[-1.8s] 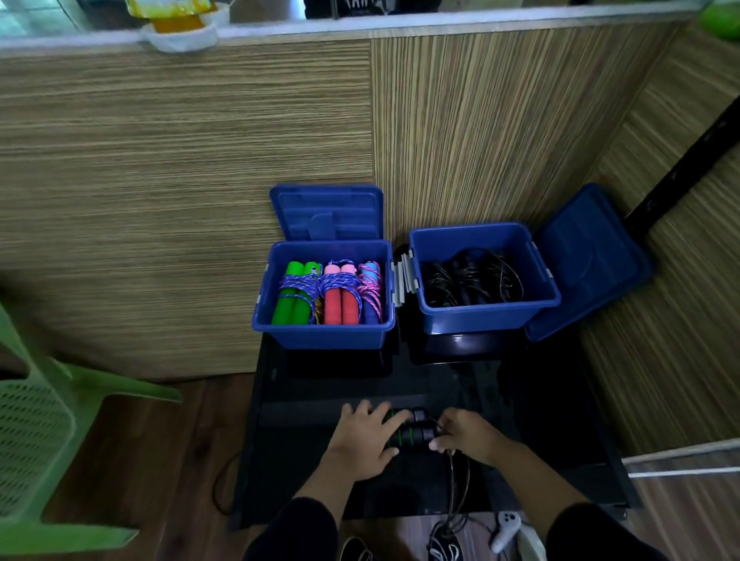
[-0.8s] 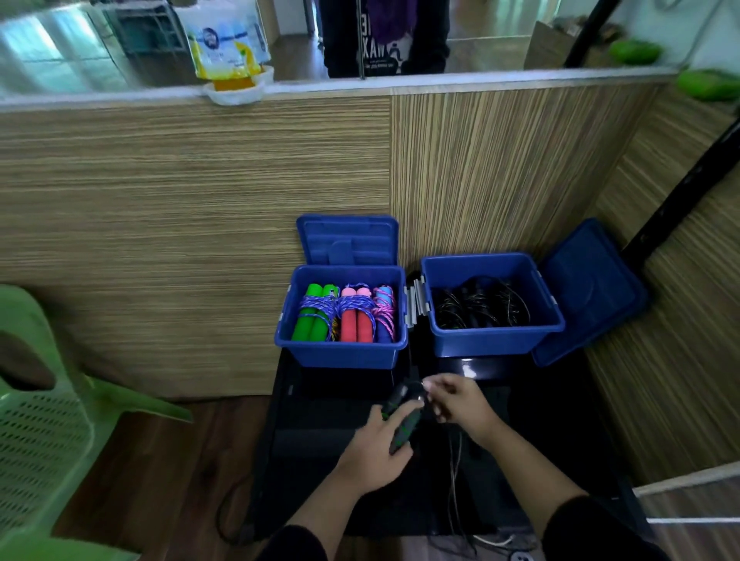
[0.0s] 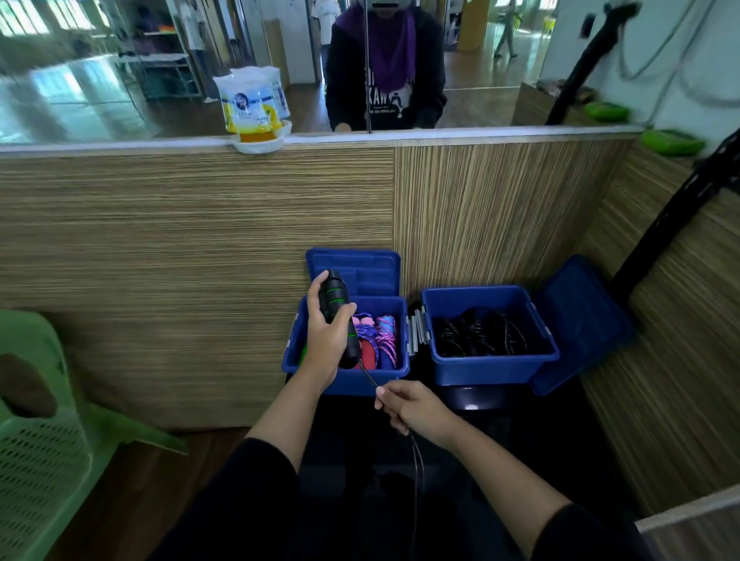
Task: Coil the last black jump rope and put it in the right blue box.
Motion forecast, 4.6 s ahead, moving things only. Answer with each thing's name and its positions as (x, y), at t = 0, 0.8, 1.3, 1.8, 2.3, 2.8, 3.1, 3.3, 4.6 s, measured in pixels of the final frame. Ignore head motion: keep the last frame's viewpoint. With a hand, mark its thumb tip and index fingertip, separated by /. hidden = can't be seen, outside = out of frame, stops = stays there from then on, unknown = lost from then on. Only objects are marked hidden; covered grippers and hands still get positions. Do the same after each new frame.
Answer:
black jump rope with green-striped handles: (339, 318) (368, 362) (411, 395) (316, 323) (395, 395) (329, 314) (332, 350) (373, 406) (379, 403)
left hand: (352, 305)/(333, 273) (370, 377)/(369, 333) (408, 413)/(411, 354) (325, 318)/(306, 304) (393, 413)/(383, 358) (340, 316)/(323, 300) (346, 360)/(325, 343) (362, 404)/(357, 370) (379, 418)/(371, 365)
right hand: (377, 388)/(379, 410) (395, 343)/(393, 346) (397, 359)/(383, 360) (363, 389)/(361, 398) (385, 362)/(376, 354) (364, 382)/(353, 383) (361, 381)/(364, 396) (375, 370)/(373, 372) (374, 370)/(370, 367)

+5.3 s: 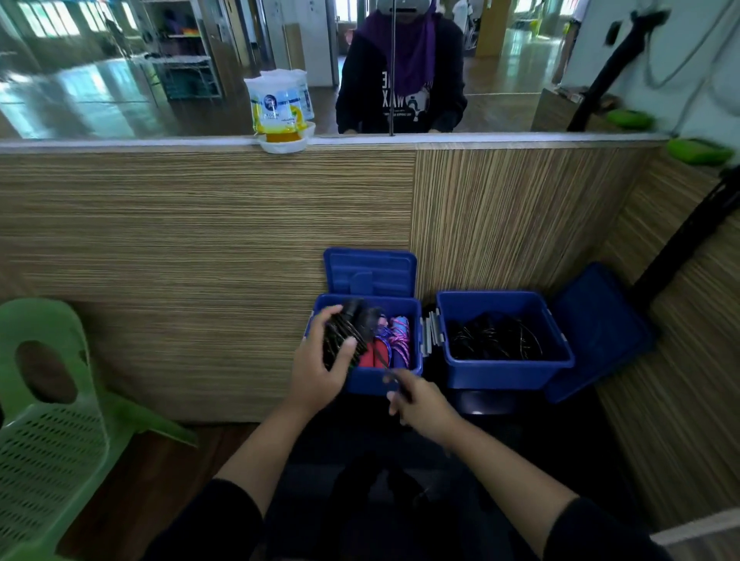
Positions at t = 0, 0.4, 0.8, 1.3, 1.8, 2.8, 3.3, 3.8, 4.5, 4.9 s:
black jump rope with green-striped handles: (348, 332) (358, 386) (380, 404) (353, 365) (345, 362) (384, 385) (398, 408) (383, 387) (433, 364) (479, 328)
left hand: (351, 339)/(341, 309) (363, 395)/(361, 359) (386, 422)/(368, 361) (353, 369)/(348, 338) (352, 360)/(334, 338) (373, 373)/(374, 346) (383, 397)/(396, 366) (364, 372)/(366, 368) (422, 356)/(419, 342) (469, 316)/(462, 304)
right hand: (396, 394)/(384, 388) (376, 389)/(369, 387) (383, 372)/(373, 359) (397, 388)/(376, 367) (360, 417)/(353, 402) (397, 360)/(393, 356) (398, 371)/(392, 371) (389, 373)/(399, 354) (425, 383)/(451, 348) (477, 337)/(493, 313)

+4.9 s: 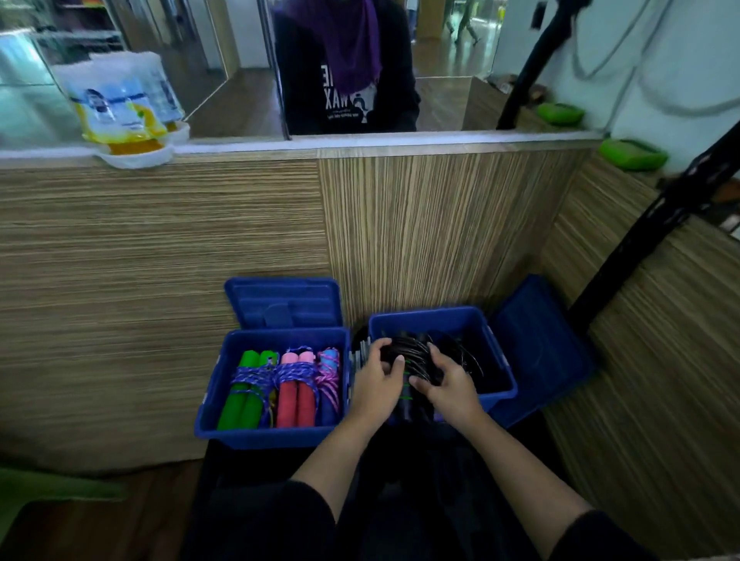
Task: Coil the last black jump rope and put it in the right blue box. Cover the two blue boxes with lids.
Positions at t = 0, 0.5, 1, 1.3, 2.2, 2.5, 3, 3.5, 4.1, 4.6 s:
black jump rope with green-striped handles: (412, 365) (409, 361) (398, 365) (399, 367) (406, 360) (413, 365) (412, 379) (418, 382) (403, 366) (403, 366)
left hand: (399, 354)/(392, 338) (396, 347)/(390, 349) (386, 357)/(380, 348) (384, 367)/(388, 345) (398, 352)/(390, 334) (404, 328)/(399, 300) (421, 337)/(423, 319) (429, 336)/(418, 322) (395, 351)/(389, 339) (382, 366)/(370, 340)
right hand: (409, 379)/(427, 345) (411, 368)/(419, 339) (406, 360)/(410, 337) (404, 367)/(403, 340) (413, 362)/(427, 334) (421, 365)/(429, 340) (431, 347)/(432, 325) (441, 340)/(443, 324) (515, 342)/(524, 294) (535, 327)/(544, 306)

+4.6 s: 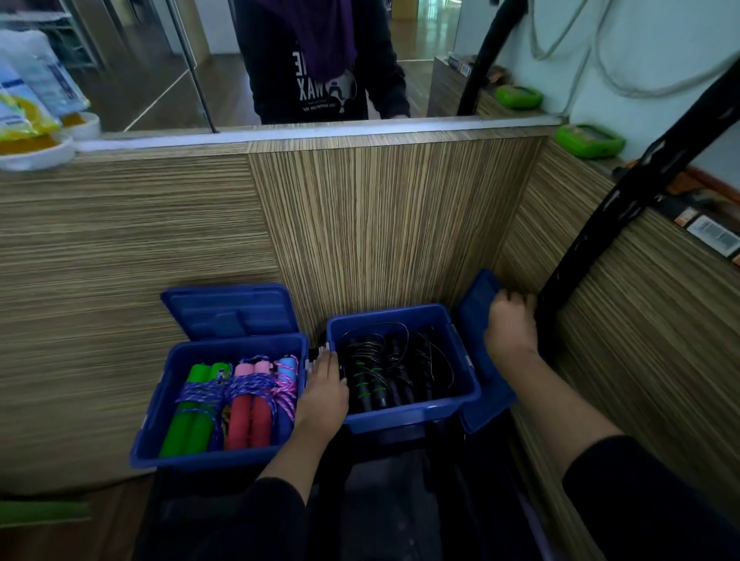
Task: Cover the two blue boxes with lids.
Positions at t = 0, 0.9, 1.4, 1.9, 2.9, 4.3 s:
blue lid with black handle: (491, 349) (438, 337) (416, 349) (404, 357) (398, 356) (396, 359)
left hand: (340, 374)/(329, 346) (335, 373)/(329, 349) (323, 377)/(322, 356) (320, 375)/(322, 386) (323, 368)/(321, 381) (427, 353)/(423, 330)
right hand: (497, 326)/(506, 303) (391, 342)/(388, 332) (370, 365)/(372, 342) (347, 377)/(359, 340) (334, 413)/(345, 347) (426, 355)/(430, 332)

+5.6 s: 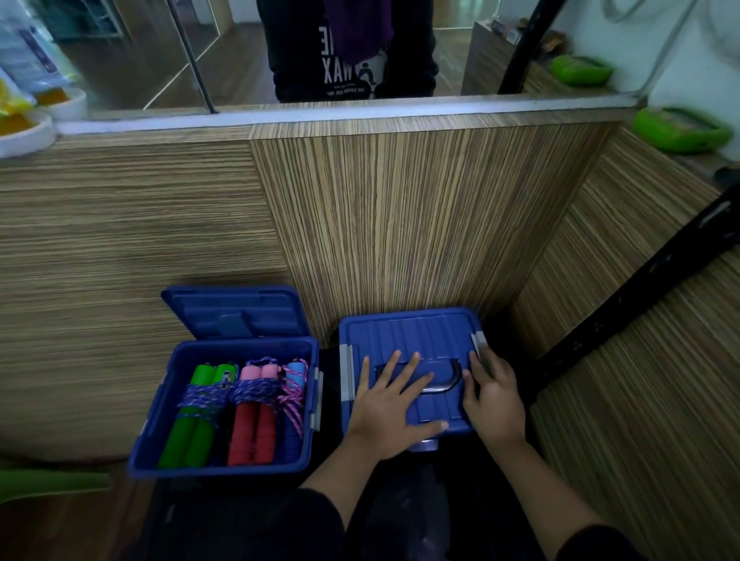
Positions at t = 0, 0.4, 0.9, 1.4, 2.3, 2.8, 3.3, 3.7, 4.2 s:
blue lid with black handle: (237, 313) (237, 313) (237, 313) (219, 312) (219, 397) (220, 413) (227, 411) (238, 409) (240, 408)
blue box of colorful jump ropes: (229, 409) (229, 409) (239, 411) (235, 411) (220, 451) (217, 459) stops
left hand: (446, 425)/(432, 378) (443, 399)/(431, 352) (199, 392)/(201, 378) (167, 394)/(168, 365) (145, 394)/(162, 395) (155, 400)/(164, 391) (151, 400)/(159, 389) (157, 400)/(159, 386) (169, 394)/(171, 384)
right hand: (466, 381)/(471, 360) (474, 366)/(479, 352) (287, 342)/(306, 317) (269, 303)/(275, 293) (186, 477)/(197, 449) (160, 463)/(215, 369) (169, 459)/(213, 372) stops

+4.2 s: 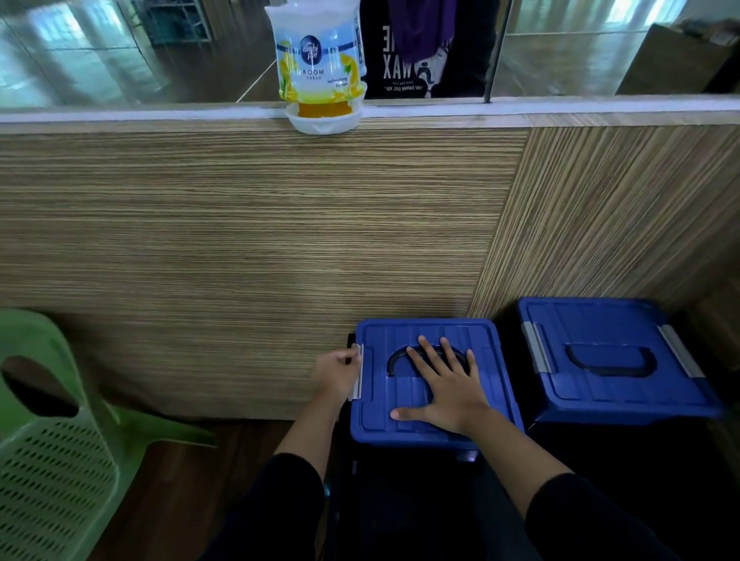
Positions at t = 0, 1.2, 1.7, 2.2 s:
blue lid with black handle: (432, 379) (428, 380) (428, 380) (453, 355)
blue box of colorful jump ropes: (432, 421) (432, 421) (430, 419) (454, 392)
left hand: (365, 358)/(362, 350) (465, 376)/(460, 344) (461, 391)/(445, 355) (482, 366)/(472, 337)
right hand: (394, 415)/(410, 344) (487, 392)/(505, 372) (471, 396)/(478, 367) (511, 372)/(496, 339)

